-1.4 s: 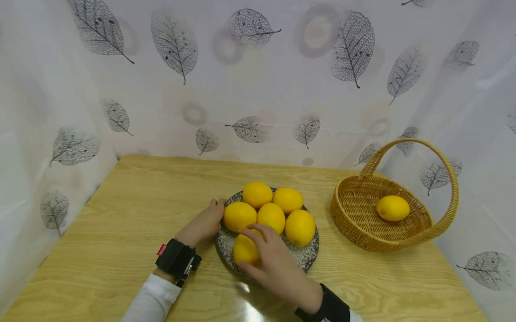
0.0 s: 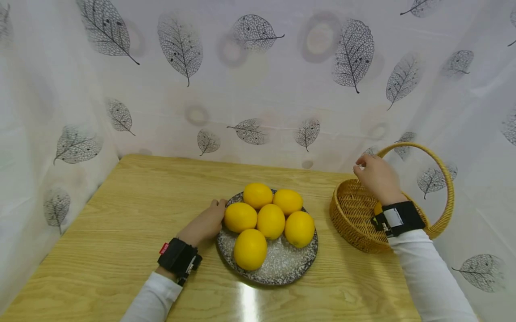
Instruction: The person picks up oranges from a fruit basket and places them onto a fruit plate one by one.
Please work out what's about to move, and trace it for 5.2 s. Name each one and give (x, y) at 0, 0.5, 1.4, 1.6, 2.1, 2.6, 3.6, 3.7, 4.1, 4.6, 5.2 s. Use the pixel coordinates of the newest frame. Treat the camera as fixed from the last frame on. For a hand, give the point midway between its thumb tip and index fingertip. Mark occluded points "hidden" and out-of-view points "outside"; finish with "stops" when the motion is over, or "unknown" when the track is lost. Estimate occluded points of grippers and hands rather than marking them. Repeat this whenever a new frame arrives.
yellow-orange citrus fruit: (386, 210) (386, 210) (380, 208) (377, 207) (362, 203) (362, 203) (363, 194) (363, 194) (362, 195) (361, 196) (357, 195)
right hand: (356, 167) (378, 188) (380, 201) (375, 201) (357, 200) (356, 199) (358, 191) (358, 191) (357, 191) (355, 192) (350, 191)

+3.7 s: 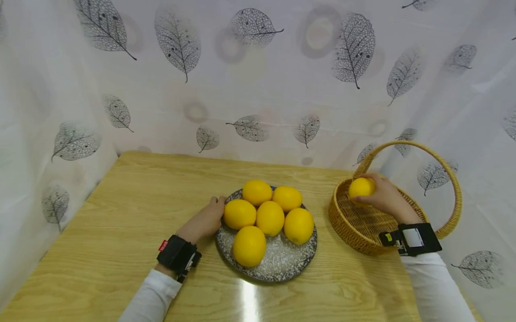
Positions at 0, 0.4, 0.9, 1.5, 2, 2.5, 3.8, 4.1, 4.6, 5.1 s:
yellow-orange citrus fruit: (362, 191) (361, 192) (359, 193) (353, 194) (342, 196) (334, 200) (290, 235) (281, 250) (280, 255) (280, 255)
right hand: (358, 187) (356, 187) (355, 189) (350, 188) (338, 193) (329, 198) (284, 238) (276, 252) (274, 258) (272, 257)

